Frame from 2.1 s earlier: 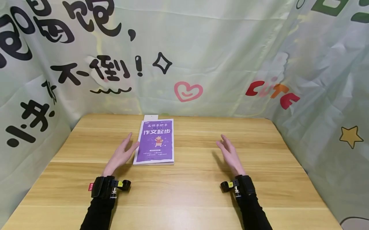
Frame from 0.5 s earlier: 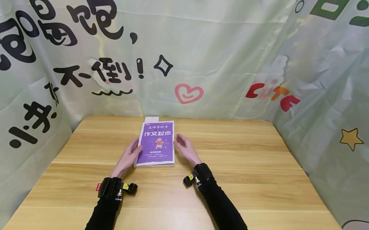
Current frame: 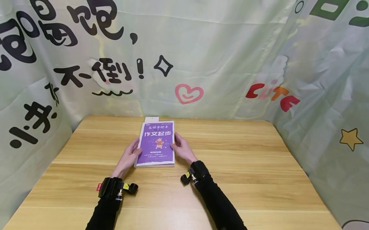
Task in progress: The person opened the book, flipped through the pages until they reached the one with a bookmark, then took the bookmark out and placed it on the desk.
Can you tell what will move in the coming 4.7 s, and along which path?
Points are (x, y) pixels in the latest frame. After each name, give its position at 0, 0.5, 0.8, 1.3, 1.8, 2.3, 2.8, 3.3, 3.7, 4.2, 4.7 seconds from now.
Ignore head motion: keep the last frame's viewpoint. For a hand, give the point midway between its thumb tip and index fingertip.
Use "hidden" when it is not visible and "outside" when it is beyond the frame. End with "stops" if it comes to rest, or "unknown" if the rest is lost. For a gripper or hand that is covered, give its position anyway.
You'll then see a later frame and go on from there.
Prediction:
purple paperback book: (156, 144) (157, 144) (157, 145) (161, 146) (169, 148) (177, 151) (185, 154) (189, 157) (191, 159) stops
left hand: (142, 144) (143, 147) (143, 149) (148, 150) (156, 152) (164, 154) (171, 157) (176, 160) (178, 162) stops
right hand: (175, 138) (174, 142) (175, 142) (178, 144) (187, 147) (195, 149) (202, 152) (208, 156) (210, 158) stops

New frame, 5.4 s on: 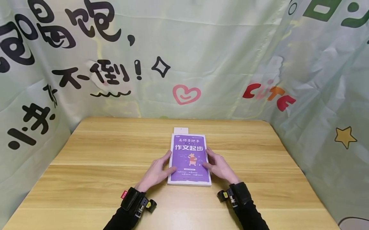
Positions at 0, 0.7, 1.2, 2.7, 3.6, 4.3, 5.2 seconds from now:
left hand: (176, 160) (179, 163) (181, 168) (183, 178) (184, 175) (185, 175) (189, 171)
right hand: (208, 156) (205, 159) (203, 164) (197, 177) (200, 177) (205, 178) (201, 165)

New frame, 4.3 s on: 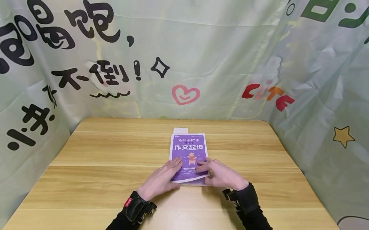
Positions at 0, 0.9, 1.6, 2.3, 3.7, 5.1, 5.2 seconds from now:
purple paperback book: (189, 159) (189, 159) (188, 159) (187, 159) (174, 158) stops
left hand: (184, 175) (188, 171) (188, 165) (181, 160) (165, 164) (179, 176) (179, 177)
right hand: (204, 177) (200, 165) (198, 151) (186, 148) (177, 165) (197, 170) (198, 171)

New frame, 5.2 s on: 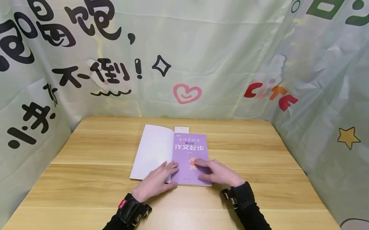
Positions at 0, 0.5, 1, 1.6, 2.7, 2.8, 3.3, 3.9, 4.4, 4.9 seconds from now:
right hand: (199, 171) (199, 178) (196, 179) (197, 179) (203, 180) (203, 180) (204, 175) (202, 169) (201, 164) (201, 158)

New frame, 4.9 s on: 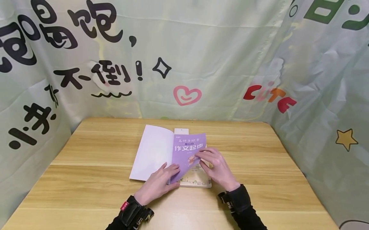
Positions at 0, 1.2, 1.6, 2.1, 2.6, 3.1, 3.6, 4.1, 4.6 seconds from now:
left hand: (183, 178) (183, 165) (179, 160) (174, 157) (170, 156) (166, 158) (167, 164) (171, 168) (176, 174)
right hand: (201, 159) (193, 153) (187, 156) (180, 163) (174, 172) (172, 178) (173, 179) (185, 170) (189, 176)

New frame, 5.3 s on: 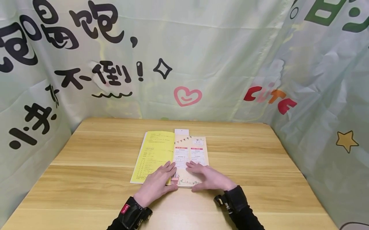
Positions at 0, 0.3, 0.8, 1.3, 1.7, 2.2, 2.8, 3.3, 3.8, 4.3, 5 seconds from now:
right hand: (191, 181) (192, 182) (192, 182) (195, 184) (197, 186) (201, 181) (203, 170) (203, 163) (201, 159) (199, 157) (191, 147)

